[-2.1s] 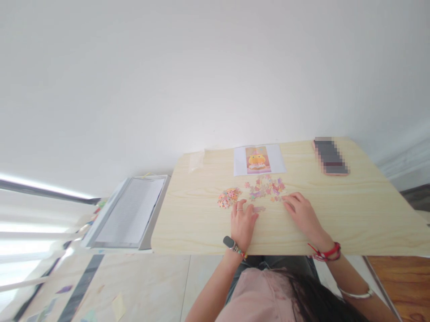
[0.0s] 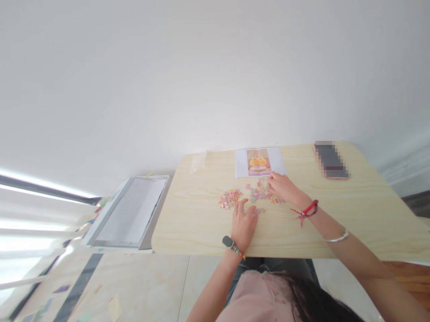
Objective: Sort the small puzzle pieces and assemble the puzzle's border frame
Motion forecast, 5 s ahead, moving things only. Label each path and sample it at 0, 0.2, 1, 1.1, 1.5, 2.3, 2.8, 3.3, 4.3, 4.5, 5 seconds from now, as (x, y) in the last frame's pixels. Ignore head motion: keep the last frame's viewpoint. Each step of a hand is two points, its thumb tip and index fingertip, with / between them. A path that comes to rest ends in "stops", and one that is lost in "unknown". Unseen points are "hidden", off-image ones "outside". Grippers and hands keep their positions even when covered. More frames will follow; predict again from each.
small pink puzzle piece: (269, 179) (269, 179) (271, 196) (272, 210) stops
left hand: (253, 215)/(256, 209) (253, 215)/(256, 210) (253, 216)/(256, 211) (254, 216)/(257, 213) (255, 215)/(259, 212) (259, 220)/(266, 214) (261, 220)/(269, 214) (250, 215)/(256, 211) (251, 215)/(256, 210) (250, 215)/(254, 210) (247, 214)/(252, 210)
right hand: (270, 187)/(270, 189) (269, 187)/(270, 188) (272, 196)/(273, 196) (274, 206)/(274, 206) (274, 214)/(272, 211) (269, 212)/(270, 212) (269, 213)/(269, 215) (290, 204)/(286, 204) (289, 202)/(284, 203) (289, 201)/(283, 202) (290, 199)/(285, 199)

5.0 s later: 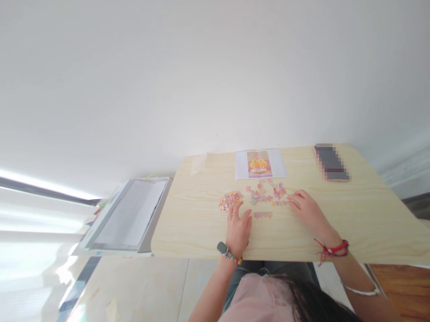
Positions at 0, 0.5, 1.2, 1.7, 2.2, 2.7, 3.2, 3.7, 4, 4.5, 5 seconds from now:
small mauve puzzle piece: (262, 181) (262, 181) (262, 181) (262, 181) (262, 181) (262, 181) (262, 181) (262, 179) (262, 179) (274, 206) (274, 213)
left hand: (248, 216)/(252, 212) (248, 217)/(252, 212) (247, 217)/(252, 213) (250, 213)/(254, 208) (249, 214)/(253, 208) (248, 215)/(252, 209) (248, 215)/(252, 210) (249, 217)/(254, 212) (247, 217)/(251, 212) (261, 223)/(267, 215) (264, 223)/(269, 217)
right hand: (290, 202)/(286, 201) (291, 199)/(288, 200) (287, 205)/(283, 204) (283, 199)/(278, 198) (267, 190)/(265, 191) (257, 189)/(255, 191) (270, 199)/(269, 201) (264, 182)/(262, 182) (262, 182)/(263, 183) (275, 207)/(275, 206) (277, 211)/(277, 213)

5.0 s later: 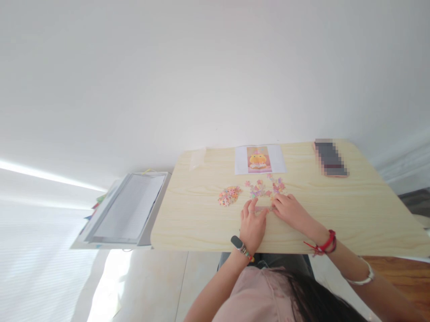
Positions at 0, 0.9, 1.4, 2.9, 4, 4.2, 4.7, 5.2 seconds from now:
left hand: (262, 217)/(268, 212) (266, 217)/(272, 211) (258, 218)/(266, 206) (250, 213)/(255, 205) (251, 212)/(255, 205) (249, 211)/(252, 205) (251, 212)/(255, 205) (252, 210)/(256, 203)
right hand: (275, 206)/(275, 208) (274, 208)/(274, 212) (291, 203)/(286, 201) (292, 196)/(289, 199) (292, 199)/(290, 197) (292, 199)/(290, 200) stops

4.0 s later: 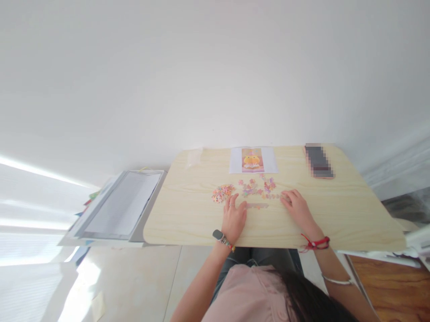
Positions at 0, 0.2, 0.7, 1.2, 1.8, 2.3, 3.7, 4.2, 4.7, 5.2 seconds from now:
left hand: (243, 210)/(247, 204) (241, 210)/(244, 204) (243, 210)/(247, 203) (244, 209)/(248, 202) (245, 209)/(249, 202) (258, 218)/(263, 210) (238, 204)/(239, 201) (240, 203)/(241, 199) (255, 203)/(258, 196) (266, 201)/(270, 197)
right hand: (282, 199)/(281, 197) (282, 199)/(281, 200) (281, 201)/(280, 202) (282, 202)/(282, 203) (281, 203)/(280, 204) (281, 204)/(281, 206) (263, 194)/(259, 193) (249, 196)/(247, 195) (281, 198)/(280, 197) (284, 200)/(283, 197)

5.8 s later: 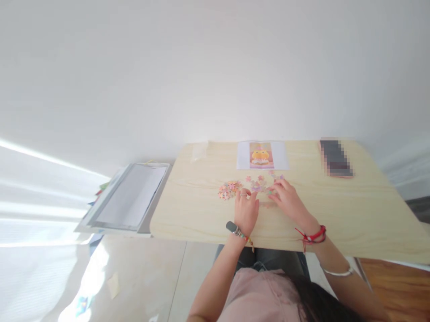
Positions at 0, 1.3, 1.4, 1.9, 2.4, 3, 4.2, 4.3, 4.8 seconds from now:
small greenish puzzle piece: hidden hidden hidden (261, 194) (283, 202) (280, 203) stops
left hand: (256, 200)/(258, 194) (260, 215)/(263, 208) (263, 216)/(267, 208) (265, 217)/(267, 207) (273, 219)/(276, 207) stops
right hand: (270, 194)/(269, 192) (263, 194)/(262, 196) (265, 193)/(265, 196) (263, 195)/(262, 196) (286, 201)/(284, 201) (283, 203)/(283, 205) (284, 206)/(280, 207) stops

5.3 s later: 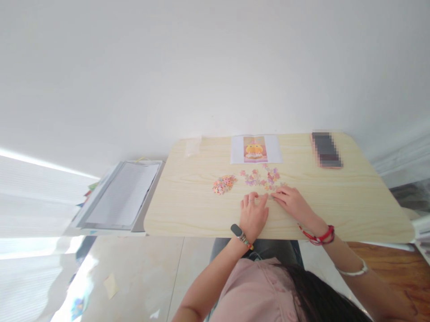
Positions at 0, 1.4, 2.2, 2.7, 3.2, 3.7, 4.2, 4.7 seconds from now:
small pale pink puzzle piece: (265, 165) (265, 165) (265, 165) (265, 165) (265, 165) (265, 165) (268, 166) (277, 194)
left hand: (265, 208)/(266, 195) (244, 206)/(248, 196) (241, 202)/(243, 191) (237, 204)/(241, 196) (239, 203)/(243, 196) (236, 204)/(240, 197) (235, 205)/(238, 198) (260, 213)/(263, 206)
right hand: (275, 198)/(271, 198) (281, 205)/(276, 199) (298, 191)/(292, 184) (285, 186)/(283, 187) (283, 185)/(280, 183) (272, 171)/(272, 174) (271, 170)/(273, 173) (277, 197)/(278, 199)

